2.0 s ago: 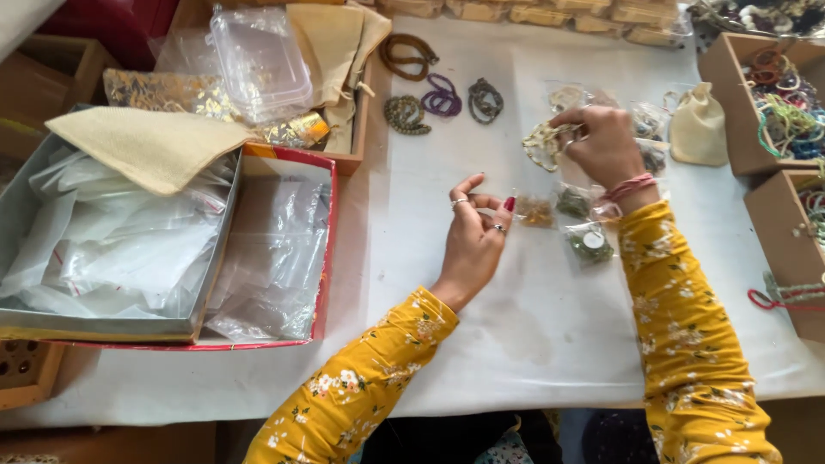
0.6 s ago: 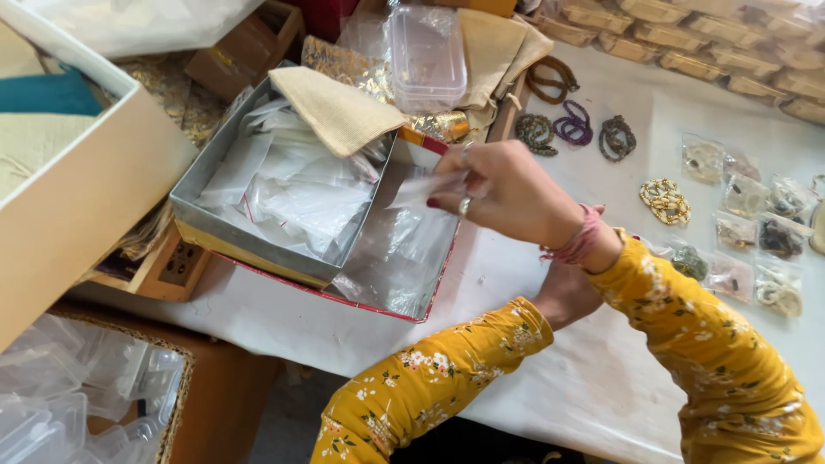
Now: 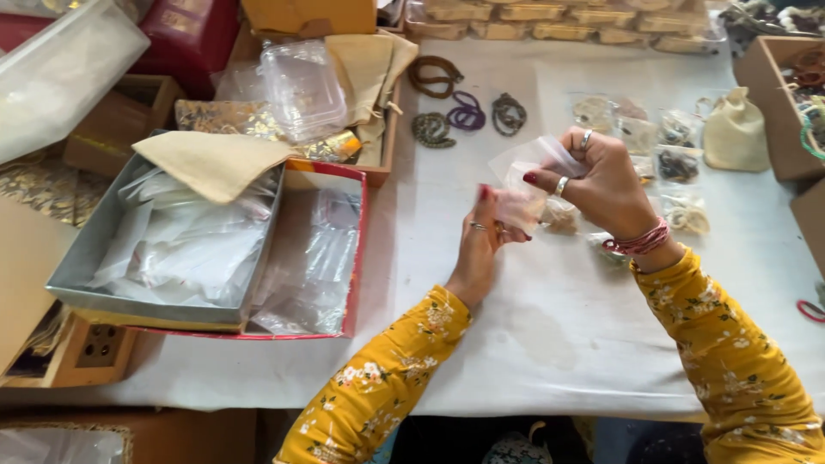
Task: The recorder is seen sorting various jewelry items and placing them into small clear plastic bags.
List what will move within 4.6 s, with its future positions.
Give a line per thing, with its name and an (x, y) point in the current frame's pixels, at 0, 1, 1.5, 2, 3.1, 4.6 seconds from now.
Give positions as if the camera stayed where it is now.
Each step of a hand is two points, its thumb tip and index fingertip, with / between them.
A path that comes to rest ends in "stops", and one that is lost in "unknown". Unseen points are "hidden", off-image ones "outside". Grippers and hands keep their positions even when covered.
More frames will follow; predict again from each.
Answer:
small clear plastic bag: (534, 168) (611, 176) (575, 209) (530, 199) (544, 194) hidden
left hand: (488, 195)/(522, 201) (361, 194)/(336, 205) (416, 182)/(368, 158) (513, 212)/(509, 178) (536, 219)/(534, 176) (411, 246)/(380, 220)
right hand: (531, 177)/(545, 170) (627, 186)/(624, 192) (590, 208)/(583, 211) (513, 208)/(521, 179) (324, 252)/(309, 243) (646, 175)/(633, 166)

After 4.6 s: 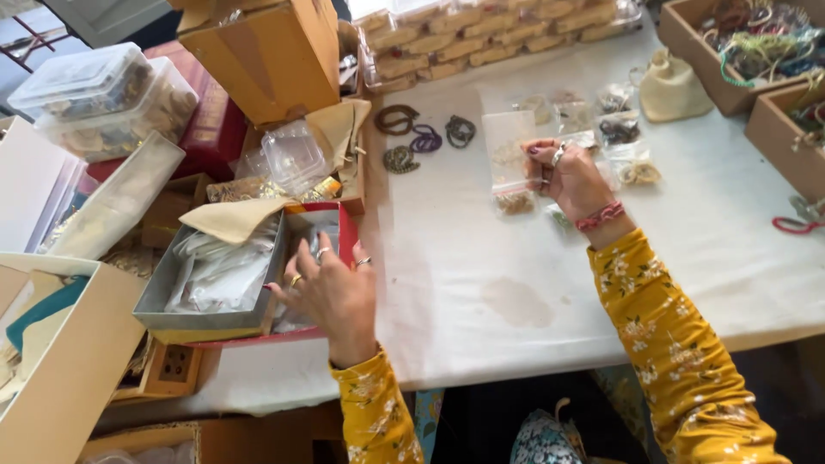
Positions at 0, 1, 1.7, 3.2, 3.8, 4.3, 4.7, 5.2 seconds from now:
small clear zip bag: (511, 151) (507, 194) (505, 224) (506, 204) (511, 216) (510, 212) (505, 207) (502, 205)
left hand: (356, 249)/(327, 235) (480, 185)/(488, 188) (504, 199)/(505, 199) (530, 237)/(497, 164) (525, 234)/(511, 189) (522, 226)/(509, 189) (521, 217)/(498, 186) (529, 222)/(485, 180)
right hand: (541, 154)/(529, 150) (532, 185)/(524, 181) (524, 197)/(515, 184) (522, 205)/(507, 205) (512, 217)/(502, 210) (511, 217)/(505, 216) (535, 172)/(526, 172) (525, 160)/(514, 150)

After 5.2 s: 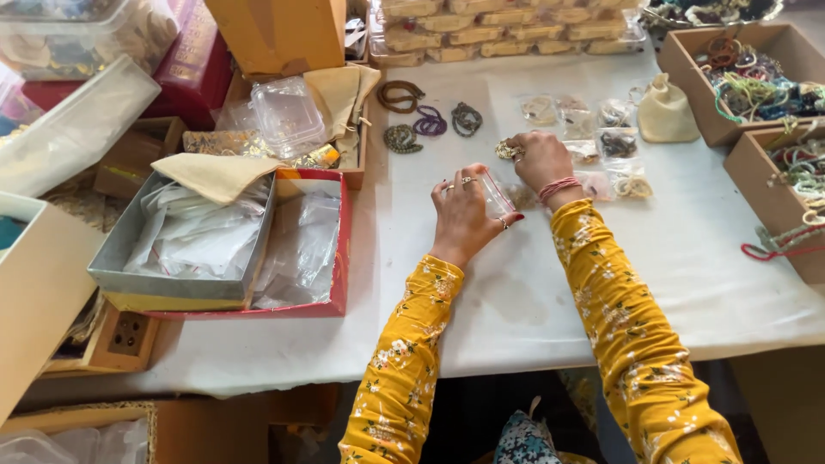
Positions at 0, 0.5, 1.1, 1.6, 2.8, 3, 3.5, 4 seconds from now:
cream and gold bead strand: (508, 150) (541, 146) (535, 138) (520, 157) (509, 142) stops
left hand: (520, 218)/(482, 169) (513, 211)/(480, 170) (509, 206)/(476, 168) (507, 206)/(477, 166) (499, 212)/(472, 169) (500, 213)/(471, 170) (497, 213)/(469, 172) (498, 209)/(469, 181)
right hand: (517, 155)/(507, 142) (556, 140)/(552, 125) (552, 133)/(547, 118) (537, 161)/(519, 142) (487, 117)/(476, 107) (456, 127)/(452, 104) (427, 136)/(408, 113) (424, 146)/(403, 137)

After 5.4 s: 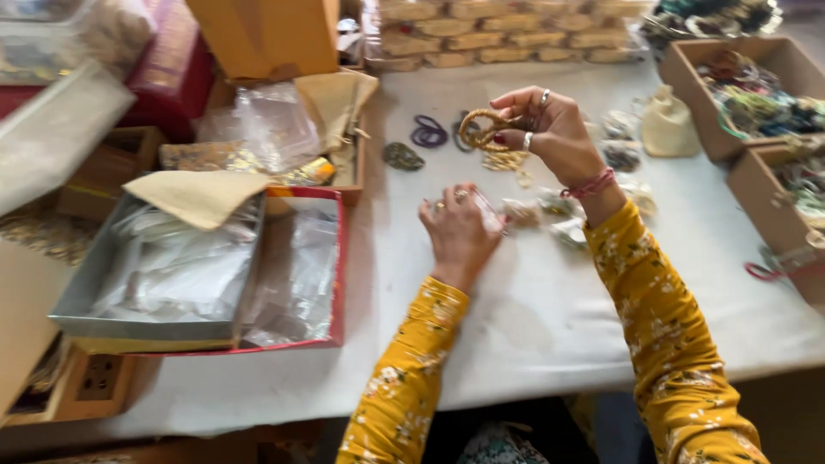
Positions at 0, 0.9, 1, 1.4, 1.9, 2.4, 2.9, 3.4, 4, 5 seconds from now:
brown bead strand: (487, 129) (522, 212) (525, 215) (519, 217) (514, 222) (515, 218) (515, 226) (505, 226) stops
small clear zip bag: (489, 214) (485, 219) (487, 221) (488, 222) (497, 216) (498, 217) (497, 229) (497, 224) (498, 218) (495, 210)
left hand: (507, 220)/(473, 190) (510, 227)/(477, 188) (508, 228)/(479, 191) (504, 232)/(485, 195) (526, 246)/(503, 189) (526, 245)/(500, 184) (523, 245)/(500, 182) (509, 248)/(506, 176) (511, 240)/(492, 167) (488, 205)/(482, 186)
right hand: (499, 138)/(497, 108) (519, 211)/(514, 194) (522, 212)/(516, 194) (514, 218)/(504, 202) (517, 206)/(507, 199) (521, 202)/(510, 194) (517, 233)/(495, 213) (510, 217)/(497, 205) (516, 215)/(510, 194) (525, 195)/(518, 181)

